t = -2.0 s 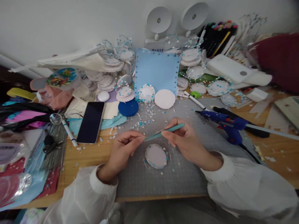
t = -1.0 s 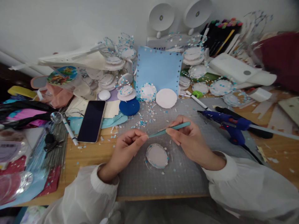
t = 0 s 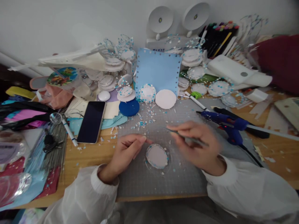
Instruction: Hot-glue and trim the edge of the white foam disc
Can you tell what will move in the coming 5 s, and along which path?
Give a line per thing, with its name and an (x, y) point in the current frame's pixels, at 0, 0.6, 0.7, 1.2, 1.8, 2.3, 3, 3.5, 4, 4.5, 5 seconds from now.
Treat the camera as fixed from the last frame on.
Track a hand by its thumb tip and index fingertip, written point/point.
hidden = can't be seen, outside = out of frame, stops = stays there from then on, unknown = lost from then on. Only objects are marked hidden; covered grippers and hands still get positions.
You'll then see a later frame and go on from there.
teal tweezers: (187, 136) (148, 161) (143, 157) (140, 159) (142, 160) (143, 164) (144, 164) (144, 164) (144, 164) (143, 162) (142, 162)
blue hot glue gun: (225, 121) (225, 121) (225, 121) (227, 121) (190, 124) (182, 128) (182, 129) (183, 129) (183, 130) (222, 111) (225, 117)
left hand: (144, 137)/(152, 143) (145, 139)/(146, 153) (143, 137)/(145, 149) (146, 140)/(143, 154) (148, 142)/(143, 157) (150, 148)/(141, 161) (151, 150)/(137, 159) (152, 149)/(138, 160) (152, 149)/(138, 161) (150, 146)/(144, 159) (148, 143)/(145, 156)
right hand: (173, 137)/(178, 139) (171, 167)/(164, 171) (200, 164)/(195, 168) (222, 134)/(228, 134) (182, 131)/(189, 134) (179, 136)/(183, 136) (180, 136)/(187, 144) (182, 136)/(189, 144) (181, 136)/(184, 136) (212, 120)/(221, 115) (221, 129)/(231, 128)

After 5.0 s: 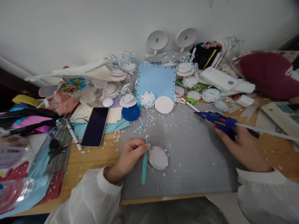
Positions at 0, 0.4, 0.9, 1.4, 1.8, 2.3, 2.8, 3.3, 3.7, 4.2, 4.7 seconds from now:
teal tweezers: (145, 162) (144, 162) (145, 160) (147, 156) (191, 127) (195, 122) (185, 129) (182, 132) (181, 132) (179, 133) (191, 121)
blue hot glue gun: (218, 119) (217, 126) stops
white foam disc with blue beaded edge: (158, 158) (158, 158) (158, 158) (158, 158) (158, 158) (161, 160) (164, 159) (161, 155) (161, 155) (161, 153) (159, 156)
left hand: (150, 144)/(147, 157) (150, 144)/(148, 156) (148, 140)/(149, 153) (141, 135)/(136, 149) (149, 139)/(151, 145) (156, 151)/(158, 149) (156, 154)/(157, 153) (155, 151)/(156, 149) (154, 151)/(156, 149) (154, 149)/(156, 149) (153, 147)/(157, 146)
right hand: (216, 131)/(225, 130) (215, 137)/(224, 137) (230, 161)/(219, 148) (147, 147)/(142, 146) (177, 128)/(176, 126) (184, 126)/(184, 126) (180, 134)/(180, 134) (175, 139)/(175, 139) (174, 139)/(174, 138) (172, 139)/(172, 137) (180, 126)/(180, 124)

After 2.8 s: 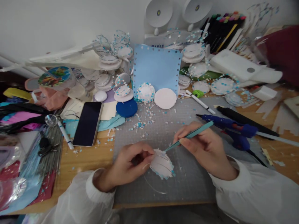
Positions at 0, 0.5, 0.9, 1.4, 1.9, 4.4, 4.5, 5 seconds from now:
teal tweezers: (189, 136) (185, 139) (183, 138) (181, 138) (198, 124) (167, 153) (167, 153) (171, 132)
white foam disc with blue beaded edge: (161, 164) (158, 159) (159, 159) (158, 156) (156, 160) (154, 175) (154, 175) (153, 160)
left hand: (152, 158)/(153, 157) (151, 155)/(152, 153) (151, 155)/(152, 153) (151, 152)/(152, 151) (150, 150)/(154, 147) unknown
right hand: (181, 139)/(181, 139) (175, 144)/(175, 144) (174, 143)/(174, 142) (172, 143)/(171, 141) (182, 126)/(182, 124) (207, 214)/(198, 217) (185, 163)/(180, 162) (163, 131)/(159, 129)

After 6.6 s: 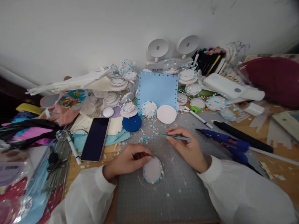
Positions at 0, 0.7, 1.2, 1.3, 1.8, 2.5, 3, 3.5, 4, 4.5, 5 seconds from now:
teal tweezers: (175, 137) (171, 140) (169, 139) (171, 137) (175, 147) (174, 144) (174, 144) (174, 145) (173, 145) (173, 144) (178, 140)
white foam disc with blue beaded edge: (153, 170) (155, 172) (152, 184) stops
left hand: (151, 158)/(152, 157) (156, 163)/(160, 165) (159, 168)/(168, 173) (157, 163)/(165, 167) (152, 149)/(152, 146) (152, 147)/(152, 150) (153, 150)/(153, 154) (153, 150)/(153, 155) (152, 150)/(153, 155) (152, 150)/(152, 156) (156, 159)/(157, 159)
right hand: (168, 137)/(170, 136) (166, 140)/(167, 140) (164, 140)/(164, 139) (165, 139)/(166, 138) (169, 149)/(172, 148) (168, 146)/(171, 144) (168, 145)/(171, 144) (167, 146)/(171, 145) (167, 145)/(171, 144) (168, 145)/(171, 144) (175, 139)/(179, 139)

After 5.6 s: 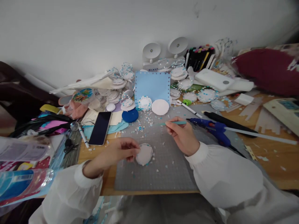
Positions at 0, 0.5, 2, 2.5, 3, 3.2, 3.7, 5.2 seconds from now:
teal tweezers: (174, 123) (174, 124) (156, 185) (137, 177) (134, 152) (133, 149) (138, 156) (139, 160)
blue hot glue gun: (209, 125) (209, 125) (209, 125) (209, 125) (231, 109) (212, 101) (180, 128) (177, 134)
white foam disc with blue beaded edge: (144, 154) (149, 152) (151, 147) stops
left hand: (142, 152)/(140, 153) (143, 150)/(142, 150) (151, 161)/(146, 186) (141, 158)/(143, 177) (135, 137)/(138, 153) (134, 134)/(136, 150) (142, 146)/(140, 163) (145, 152)/(138, 164)
right hand: (165, 122)/(170, 124) (165, 123)/(169, 125) (165, 187)/(153, 184) unknown

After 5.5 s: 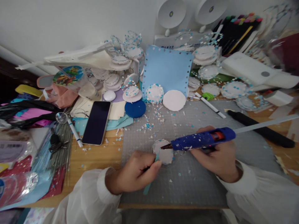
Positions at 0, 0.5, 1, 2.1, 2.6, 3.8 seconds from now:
teal tweezers: (152, 173) (153, 173) (152, 173) (152, 173) (152, 173) (152, 220)
blue hot glue gun: (202, 139) (201, 141) (202, 141) (203, 141) (201, 143) (255, 135)
left hand: (160, 163)/(150, 178) (160, 165)/(150, 178) (160, 165)/(150, 178) (160, 164)/(150, 178) (160, 164)/(149, 178) (163, 194)/(155, 216)
right hand: (190, 142)/(194, 143) (189, 143)/(194, 142) (190, 143)/(195, 142) (191, 142)/(195, 141) (191, 141)/(198, 139) (227, 136)/(234, 138)

